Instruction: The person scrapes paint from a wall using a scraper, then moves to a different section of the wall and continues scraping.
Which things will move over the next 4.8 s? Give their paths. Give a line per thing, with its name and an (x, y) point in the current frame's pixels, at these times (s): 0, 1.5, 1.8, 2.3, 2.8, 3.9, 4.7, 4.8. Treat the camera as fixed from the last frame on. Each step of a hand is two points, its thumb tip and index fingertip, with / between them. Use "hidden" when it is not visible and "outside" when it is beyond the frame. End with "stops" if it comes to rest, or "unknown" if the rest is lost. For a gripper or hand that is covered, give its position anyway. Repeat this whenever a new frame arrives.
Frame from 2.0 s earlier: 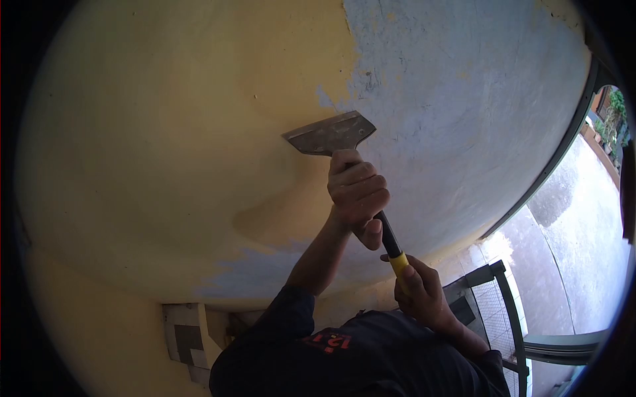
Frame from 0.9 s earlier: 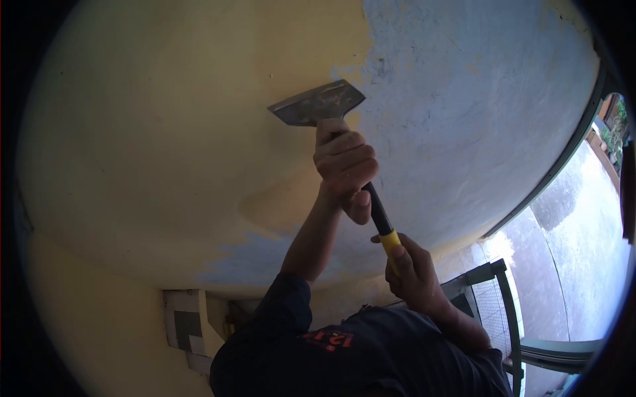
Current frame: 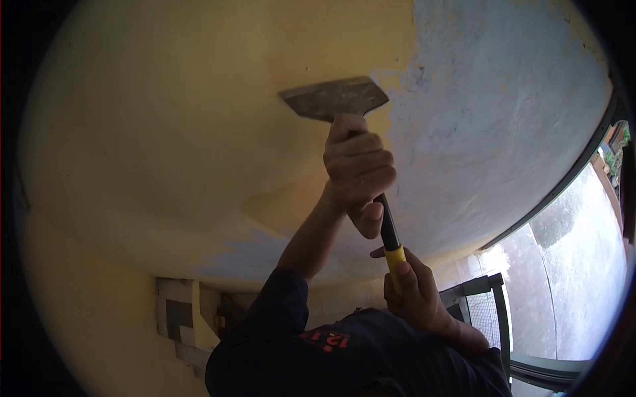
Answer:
metal paint scraper with black and yellow handle: (340, 101) (344, 109) (347, 110) (350, 107) (345, 82) (349, 33) (370, 40) (366, 16)
left hand: (391, 202)/(372, 183) (392, 209)/(373, 190) (392, 216)/(375, 195) (395, 212)/(376, 191) (396, 193)/(378, 171) (427, 136)/(391, 127) (446, 145)/(408, 131) (448, 118)/(407, 105)
right hand: (405, 259)/(376, 258) (404, 265)/(380, 275) (409, 276)/(380, 286) (408, 266)/(392, 290) (411, 251)/(393, 278) (432, 225)/(412, 260) (440, 218)/(424, 250) (440, 203)/(427, 238)

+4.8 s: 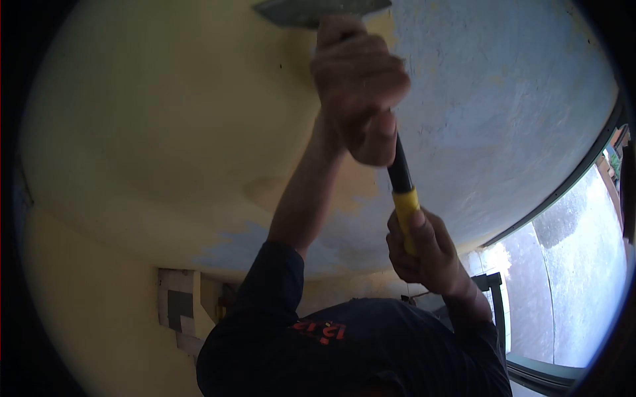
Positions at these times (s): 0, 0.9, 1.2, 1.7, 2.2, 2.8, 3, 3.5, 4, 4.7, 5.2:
metal paint scraper with black and yellow handle: (326, 9) (345, 32) (349, 33) (350, 63) (344, 69) (354, 84) (359, 95) (360, 90) (361, 82) (363, 68) (379, 111)
left hand: (406, 115)/(376, 101) (432, 183)/(399, 139) (423, 186)/(396, 137) (420, 205)/(389, 166) (405, 186)/(384, 163) (416, 190)/(395, 175) (419, 197)/(402, 180) (423, 198)/(397, 179) (422, 197)/(403, 169) (425, 181)/(413, 160) (441, 217)/(420, 207)
right hand: (415, 206)/(403, 242) (412, 243)/(429, 166) (416, 261)/(428, 185) (416, 266)/(420, 206) (409, 256)/(410, 201) (416, 262)/(414, 209) (415, 261)/(415, 216) (420, 255)/(418, 208) (426, 250)/(423, 202) (432, 244)/(429, 195) (442, 276)/(444, 229)

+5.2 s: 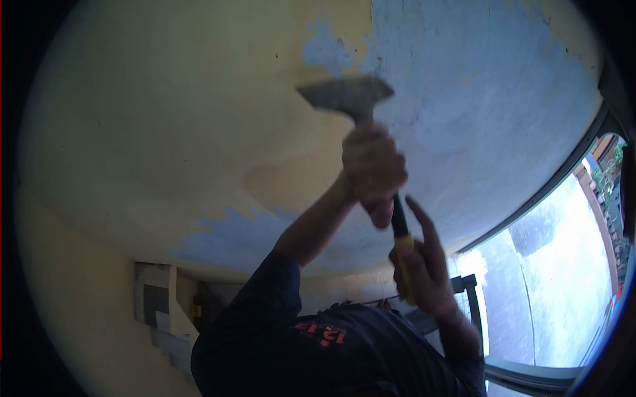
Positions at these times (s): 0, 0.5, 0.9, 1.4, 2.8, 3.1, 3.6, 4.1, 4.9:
metal paint scraper with black and yellow handle: (351, 97) (397, 94) (406, 83) (414, 71) (418, 67) (422, 66) (423, 47) (426, 58) (425, 36)
left hand: (404, 189)/(385, 181) (439, 191)/(418, 177) (449, 172)/(428, 160) (458, 161)/(438, 150) (468, 151)/(449, 145) (473, 151)/(451, 145) (476, 133)/(457, 126) (474, 147)/(456, 140) (479, 125)/(460, 122)
right hand: (408, 246)/(410, 206) (445, 236)/(405, 238) (454, 220)/(423, 224) (467, 213)/(437, 223) (477, 204)/(451, 216) (482, 204)/(451, 218) (489, 191)/(461, 202) (488, 200)/(458, 214) (491, 186)/(466, 196)

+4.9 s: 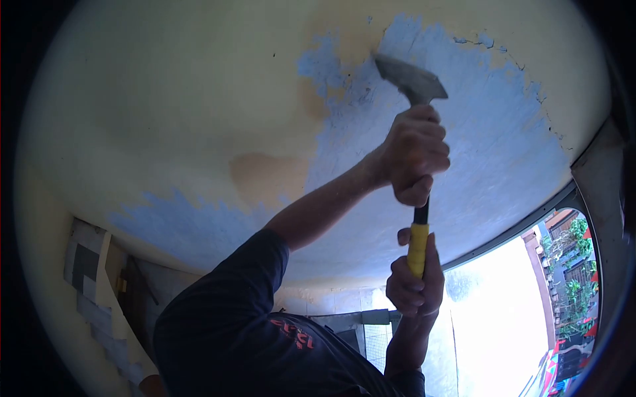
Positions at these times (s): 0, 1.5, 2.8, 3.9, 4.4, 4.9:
metal paint scraper with black and yellow handle: (414, 82) (429, 44) (328, 204) (390, 153) (389, 123) (385, 137)
left hand: (437, 179)/(420, 171) (460, 145)/(442, 140) (254, 274)/(244, 273) (403, 244)/(385, 223) (404, 210)/(386, 197) (401, 225)/(384, 213)
right hand: (433, 236)/(407, 241) (455, 213)/(425, 216) (368, 295)/(353, 292) (388, 280)/(361, 290) (392, 266)/(363, 277) (396, 276)/(365, 288)

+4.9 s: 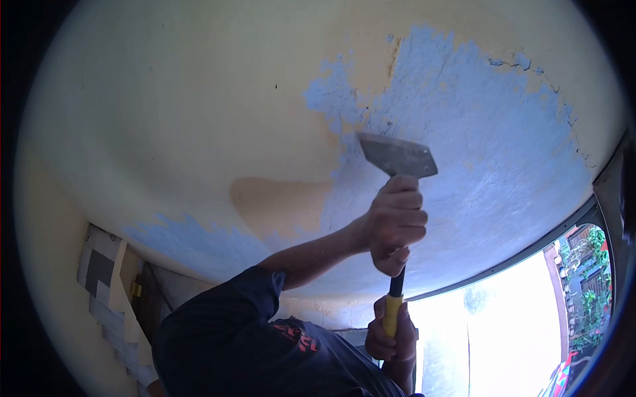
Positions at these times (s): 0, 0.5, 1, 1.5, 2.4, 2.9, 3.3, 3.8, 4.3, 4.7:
metal paint scraper with black and yellow handle: (399, 160) (406, 157) (408, 141) (411, 144) (421, 139) (429, 126) (431, 124) (443, 101) (442, 109) (443, 99)
left hand: (413, 254)/(398, 239) (417, 248)/(402, 236) (420, 243)/(406, 228) (424, 240)/(411, 225) (434, 232)/(422, 220) (441, 225)/(430, 213) (448, 224)/(436, 212) (463, 203)/(449, 192) (465, 206)/(450, 195) (468, 200)/(452, 189)
right hand: (409, 302)/(377, 313) (414, 301)/(382, 312) (420, 298)/(385, 311) (425, 294)/(394, 304) (432, 289)/(402, 302) (441, 285)/(407, 296) unknown

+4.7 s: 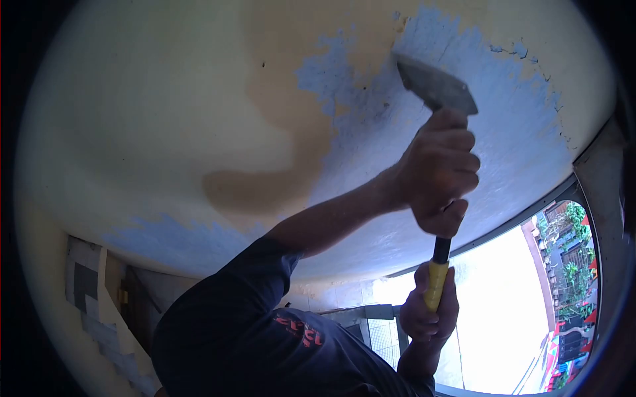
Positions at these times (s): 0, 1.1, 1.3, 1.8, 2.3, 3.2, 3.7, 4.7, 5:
metal paint scraper with black and yellow handle: (439, 88) (456, 56) (445, 81) (420, 113) (425, 96) (450, 70) (442, 92) (438, 66) (445, 43)
left hand: (466, 200)/(448, 188) (486, 173)/(468, 161) (472, 195)/(455, 183) (454, 212)/(431, 200) (458, 203)/(436, 191) (480, 180)/(463, 168) (475, 192)/(456, 183) (475, 181)/(452, 173) (478, 170)/(462, 159)
right hand: (456, 264)/(426, 285) (477, 247)/(445, 268) (460, 261)/(429, 280) (440, 272)/(410, 292) (447, 265)/(416, 285) (473, 248)/(443, 268) (464, 256)/(437, 276) (463, 253)/(433, 274) (474, 246)/(443, 269)

